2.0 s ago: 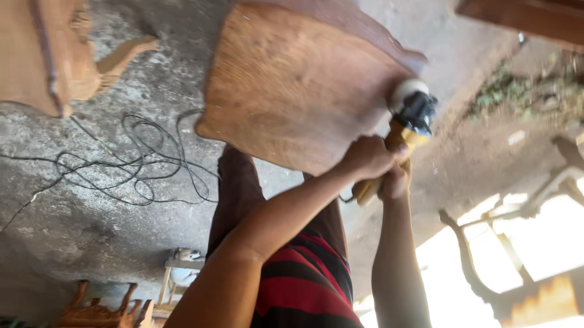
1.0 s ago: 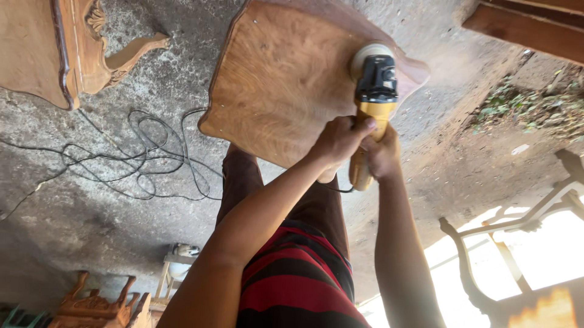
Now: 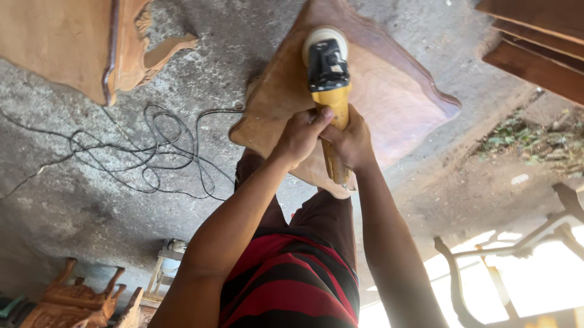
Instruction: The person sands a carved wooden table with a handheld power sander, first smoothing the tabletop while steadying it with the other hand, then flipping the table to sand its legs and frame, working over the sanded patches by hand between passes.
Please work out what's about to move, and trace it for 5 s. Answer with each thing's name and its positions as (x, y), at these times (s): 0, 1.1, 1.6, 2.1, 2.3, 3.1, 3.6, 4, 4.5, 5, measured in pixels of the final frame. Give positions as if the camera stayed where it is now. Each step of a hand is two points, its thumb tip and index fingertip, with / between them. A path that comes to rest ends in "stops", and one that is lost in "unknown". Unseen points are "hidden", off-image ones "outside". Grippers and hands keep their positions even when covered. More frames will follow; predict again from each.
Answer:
yellow and black power sander: (331, 101) (398, 150) (359, 151) (315, 117) (308, 91) (368, 126) (378, 118) (413, 151) (342, 89) (413, 137)
left hand: (328, 109)/(337, 118) (404, 162)/(386, 162) (370, 160)/(359, 157) (313, 125)/(312, 136) (304, 103)/(312, 112) (365, 134)/(360, 136) (379, 127)/(372, 137) (416, 161)/(394, 164) (339, 97)/(345, 111) (416, 146)/(393, 155)
right hand: (319, 126)/(328, 110) (382, 166)/(385, 152) (350, 165)/(354, 150) (302, 136)/(308, 121) (294, 117)/(305, 102) (346, 141)/(352, 125) (361, 140)/(368, 125) (398, 163)/(395, 148) (329, 118)/(335, 99) (397, 152)/(395, 136)

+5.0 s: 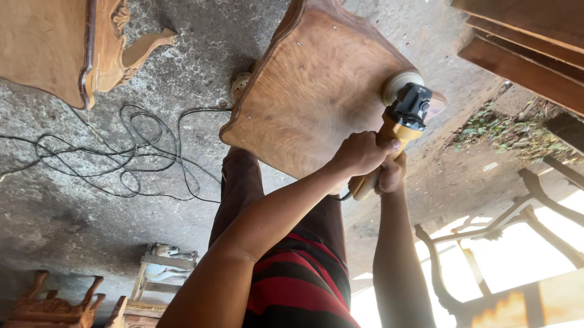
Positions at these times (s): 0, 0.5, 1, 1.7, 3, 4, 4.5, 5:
yellow and black power sander: (395, 133) (339, 86) (385, 134) (330, 78) (368, 111) (368, 142) (355, 146) (350, 131)
left hand: (399, 142)/(378, 152) (337, 94)/(341, 104) (387, 142)/(370, 147) (328, 87)/(330, 105) (370, 120)/(358, 127) (378, 154)/(365, 151) (354, 162)/(342, 163) (284, 107)/(237, 50)
right hand: (381, 148)/(378, 133) (325, 114)/(331, 96) (369, 154)/(368, 134) (316, 110)/(320, 89) (353, 128)/(357, 114) (352, 157)/(359, 143) (341, 160)/(344, 149) (338, 135)/(341, 120)

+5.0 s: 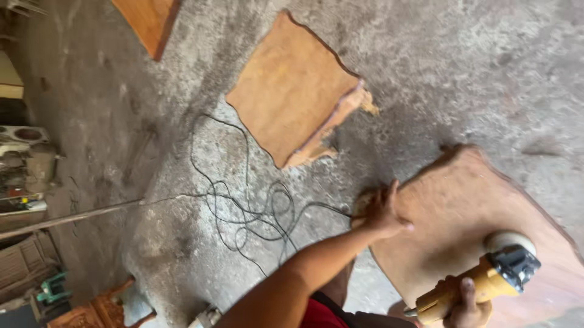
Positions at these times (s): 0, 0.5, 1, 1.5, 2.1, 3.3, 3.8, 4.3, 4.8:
yellow and black power sander: (482, 282) (479, 237) (498, 257) (491, 242) (521, 286) (526, 317) (433, 213) (432, 217) (498, 293)
left hand: (417, 227)/(394, 174) (420, 223)/(398, 171) (416, 235)/(398, 185) (414, 239)/(397, 188) (405, 233)/(394, 183) (403, 228)/(385, 182) (430, 143)/(447, 134) (471, 153)/(487, 161) (438, 235)/(488, 193)
right hand: (467, 280)/(473, 268) (458, 235)/(461, 230) (479, 256)/(474, 255) (472, 240)/(470, 242) (504, 283)/(498, 283) (506, 312)/(497, 305) (419, 215)/(420, 217) (417, 216)/(418, 217) (483, 285)/(476, 282)

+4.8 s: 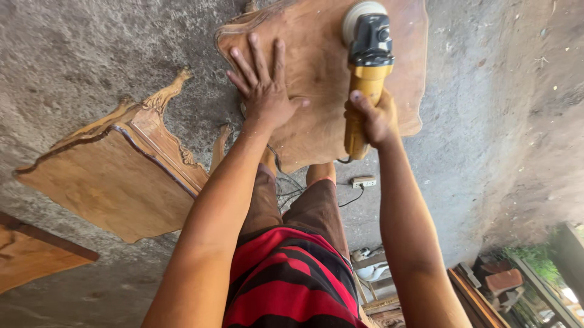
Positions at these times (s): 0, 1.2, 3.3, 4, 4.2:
yellow and black power sander: (368, 78) (385, 63) (300, 113) (368, 71) (369, 73)
left hand: (306, 100)/(272, 38) (290, 107)/(258, 39) (246, 68)/(233, 30) (237, 74)/(219, 22) (244, 90)/(217, 29)
right hand: (355, 93)/(354, 90) (372, 80)/(366, 80) (291, 128)/(302, 115) (360, 88)/(362, 79) (360, 89)/(363, 76)

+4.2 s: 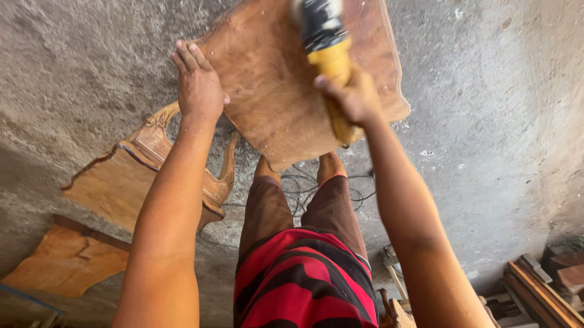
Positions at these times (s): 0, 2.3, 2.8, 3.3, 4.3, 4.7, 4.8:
yellow and black power sander: (331, 62) (313, 187) (375, 161) (323, 179) (342, 160) (349, 159) (323, 170)
right hand: (322, 81)/(329, 66) (303, 200)/(312, 186) (365, 171)/(367, 161) (317, 195)/(326, 180) (337, 175)/(344, 162) (338, 176)/(341, 164) (314, 184)/(319, 170)

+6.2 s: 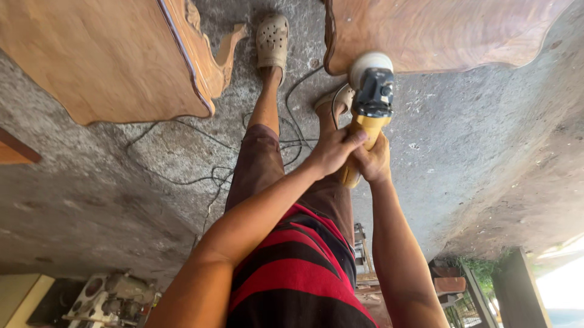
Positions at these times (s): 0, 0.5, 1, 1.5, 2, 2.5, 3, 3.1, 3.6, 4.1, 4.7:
yellow and black power sander: (367, 124) (387, 117) (448, 114) (420, 102) (471, 99) (440, 104) (389, 107) (356, 106) (423, 112) (342, 93) (486, 89)
left hand: (364, 132)/(362, 134) (383, 125)/(386, 128) (452, 124)/(440, 128) (421, 112)/(419, 112) (468, 110)/(454, 115) (450, 112)/(435, 115) (388, 120)/(382, 116) (357, 117)/(360, 115) (425, 119)/(411, 126) (343, 104)/(351, 106) (490, 101)/(462, 114)
right hand: (349, 138)/(352, 125) (375, 136)/(380, 119) (439, 133)/(438, 118) (413, 122)/(419, 104) (464, 122)/(465, 103) (430, 124)/(434, 107) (377, 125)/(383, 107) (348, 127)/(359, 111) (408, 127)/(409, 115) (337, 115)/(351, 101) (469, 110)/(464, 99)

